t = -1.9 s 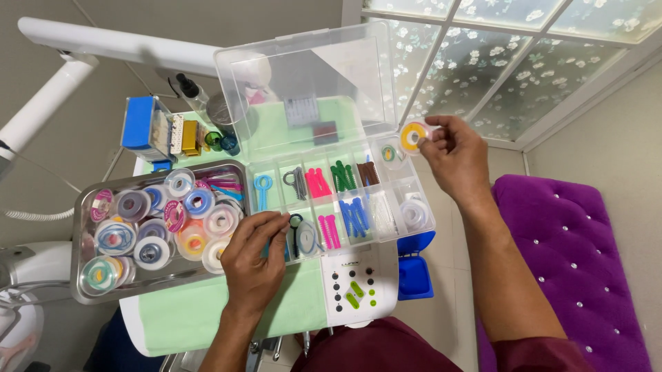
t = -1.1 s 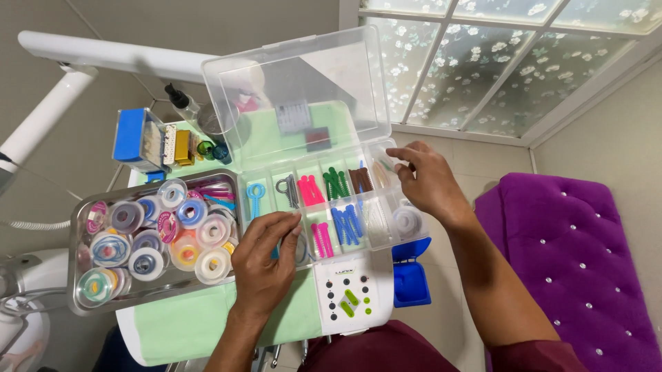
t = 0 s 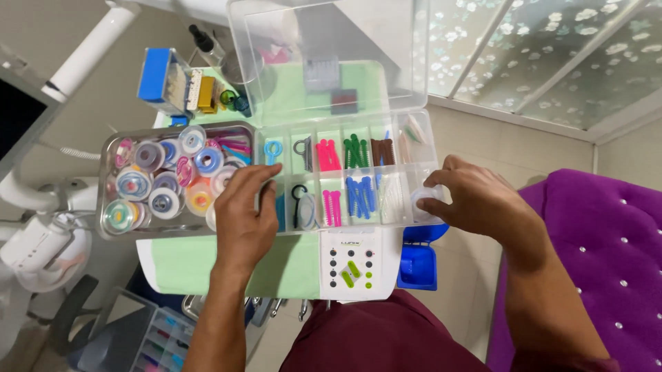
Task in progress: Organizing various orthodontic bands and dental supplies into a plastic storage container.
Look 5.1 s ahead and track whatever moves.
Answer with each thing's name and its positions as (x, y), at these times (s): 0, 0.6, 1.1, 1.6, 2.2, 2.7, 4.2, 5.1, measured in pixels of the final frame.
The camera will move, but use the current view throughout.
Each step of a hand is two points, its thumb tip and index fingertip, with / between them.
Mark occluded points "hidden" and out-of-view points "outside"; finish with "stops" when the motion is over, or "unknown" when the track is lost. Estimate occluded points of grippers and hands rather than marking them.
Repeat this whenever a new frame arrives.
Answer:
clear spool of grey-blue elastic chain: (307, 211) (294, 208) (318, 183) (310, 181) (311, 180) (328, 164) (323, 193) (322, 180)
left hand: (271, 185)/(276, 167) (299, 217)/(299, 201) (300, 189)/(308, 165) (300, 192)/(298, 162) (302, 186)/(302, 161) (293, 181)/(304, 158) (317, 190)/(324, 173) (315, 179)/(312, 160)
right hand: (422, 205)/(430, 189) (380, 191)/(384, 177) (322, 190)/(324, 169) (312, 186)/(326, 175) (313, 183)/(321, 173) (340, 162)/(340, 164) (329, 195)/(326, 158) (347, 182)/(338, 171)

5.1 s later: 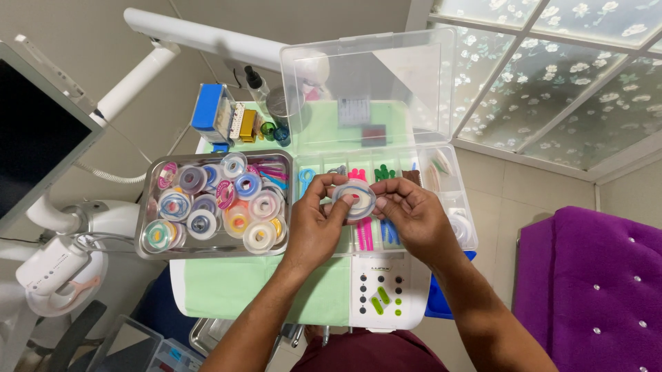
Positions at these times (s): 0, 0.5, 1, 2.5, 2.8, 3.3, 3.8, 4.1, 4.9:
clear spool of grey-blue elastic chain: (354, 199) (353, 196) (352, 199) (363, 199) (350, 180) (363, 188) (364, 191) (364, 192) (359, 202)
left hand: (350, 198)/(347, 180) (352, 197)/(345, 176) (350, 199)/(350, 178) (347, 190)/(346, 163) (336, 183)/(331, 154) (357, 195)/(356, 171) (359, 195)/(356, 176) (362, 195)/(363, 172) (361, 200)/(361, 183)
right hand: (379, 202)/(370, 192) (377, 197)/(372, 191) (373, 202)/(367, 191) (383, 176)/(376, 174) (370, 202)/(370, 171) (372, 201)/(380, 183) (375, 193)/(380, 179) (377, 189)/(383, 177) (376, 195)/(376, 188)

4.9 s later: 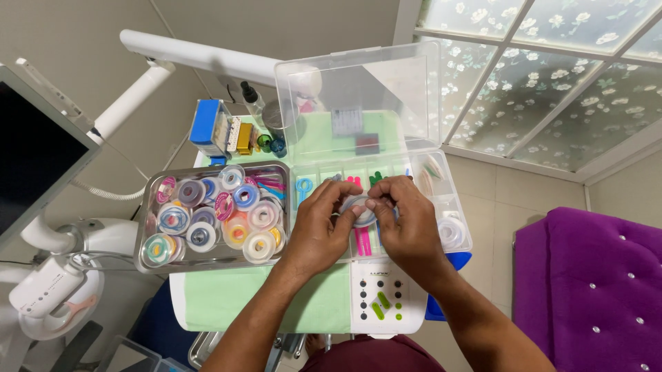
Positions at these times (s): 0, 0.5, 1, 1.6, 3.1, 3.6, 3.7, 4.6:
clear spool of grey-blue elastic chain: (358, 210) (364, 211) (360, 198) (461, 148) (448, 168) (464, 162) (453, 176) (444, 173)
left hand: (359, 208)/(358, 191) (358, 210)/(352, 192) (351, 200)/(352, 187) (310, 201)/(309, 192) (315, 210)/(315, 201) (325, 209)/(325, 199) (328, 209)/(327, 200) (322, 210)/(322, 202)
right hand: (374, 202)/(374, 196) (380, 193)/(373, 186) (378, 206)/(369, 188) (472, 151)/(479, 141) (445, 162)/(450, 153) (471, 161)/(475, 143) (461, 172)/(461, 155) (434, 175)/(445, 149)

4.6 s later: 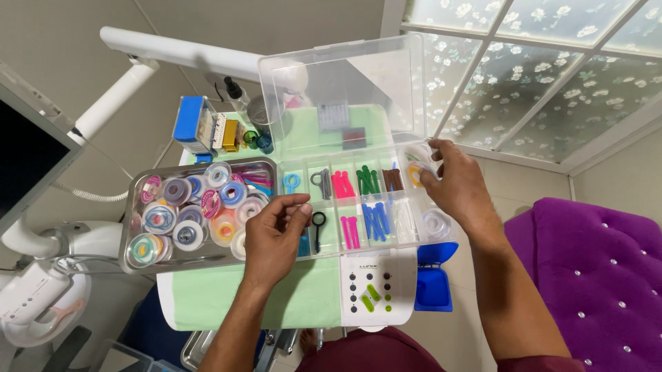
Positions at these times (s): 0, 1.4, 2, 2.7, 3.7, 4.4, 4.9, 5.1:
clear spool of yellow elastic chain: (415, 175) (415, 175) (415, 175) (352, 205) (323, 237) stops
clear spool of green elastic chain: (417, 156) (411, 161) (418, 147) (304, 198) (218, 224) (249, 221) (264, 217) (270, 217)
black ligature tie stick with ring: (318, 228) (318, 228) (318, 228) (318, 228) hidden (327, 188) (357, 152) (374, 149)
left hand: (308, 208)/(308, 199) (278, 216)/(280, 207) (292, 214)/(291, 203) (312, 201)/(305, 181) (237, 219)/(231, 203) (263, 217)/(256, 200) (269, 216)/(265, 201) (273, 217)/(269, 203)
right hand: (420, 170)/(431, 143) (421, 155)/(426, 137) (431, 142)/(434, 125) (369, 202)/(363, 184) (334, 216)/(338, 214) (346, 197)/(348, 200) (365, 170)/(364, 172) (383, 164)/(381, 167)

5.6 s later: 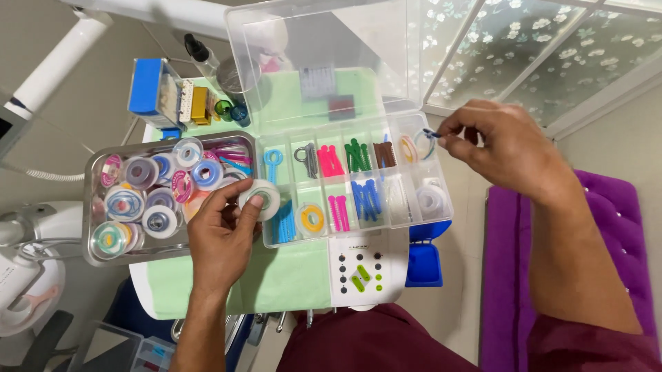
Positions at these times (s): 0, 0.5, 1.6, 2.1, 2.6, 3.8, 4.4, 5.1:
clear spool of grey-blue elastic chain: (423, 145) (423, 145) (423, 145) (423, 145) (423, 145) (428, 130) (346, 190) (371, 179)
clear spool of green elastic chain: (260, 200) (273, 193) (289, 188) (288, 192) (308, 219) (308, 218) hidden hidden
clear spool of yellow elastic chain: (408, 149) (408, 149) (408, 149) (408, 149) (408, 149) (416, 130) (332, 190) hidden
black ligature tie stick with ring: (431, 135) (386, 142) (382, 147) stops
left hand: (260, 201)/(252, 183) (273, 193)/(266, 174) (292, 187)/(283, 170) (294, 189)/(286, 173) (318, 227)/(305, 206) (315, 214)/(309, 196) (321, 222)/(316, 200) (320, 222)/(323, 200)
right hand: (442, 139)/(441, 129) (396, 137)/(388, 133) (324, 224)/(314, 201) (322, 233)/(315, 216) (326, 197)/(306, 197) (420, 134)/(420, 110) (334, 192)/(337, 172) (384, 158)/(382, 147)

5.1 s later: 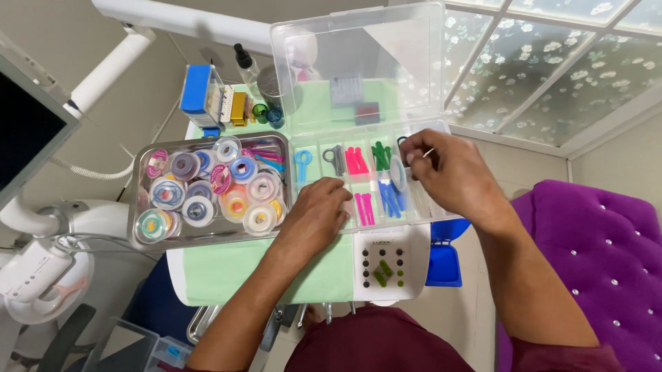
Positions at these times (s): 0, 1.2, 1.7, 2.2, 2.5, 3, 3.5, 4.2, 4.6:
clear spool of grey-blue elastic chain: (398, 173) (439, 149) (442, 138) (440, 145) stops
clear spool of pink elastic chain: (220, 179) (220, 179) (220, 179) (220, 179) (220, 179) (211, 171) (256, 178) (349, 175) (365, 172)
left hand: (345, 216)/(349, 195) (333, 216)/(334, 192) (333, 217)/(323, 192) (215, 208)/(216, 200) (239, 206)/(226, 192) (224, 181)/(205, 172) (256, 186)/(254, 170) (351, 185)/(340, 161) (368, 182)/(363, 153)
right hand: (411, 154)/(408, 145) (448, 149)/(454, 145) (447, 130)/(457, 123) (447, 133)/(456, 130) (428, 141)/(440, 138) (408, 176)/(421, 168) (368, 193)/(370, 182) (360, 184)/(361, 164) (376, 177)/(383, 164)

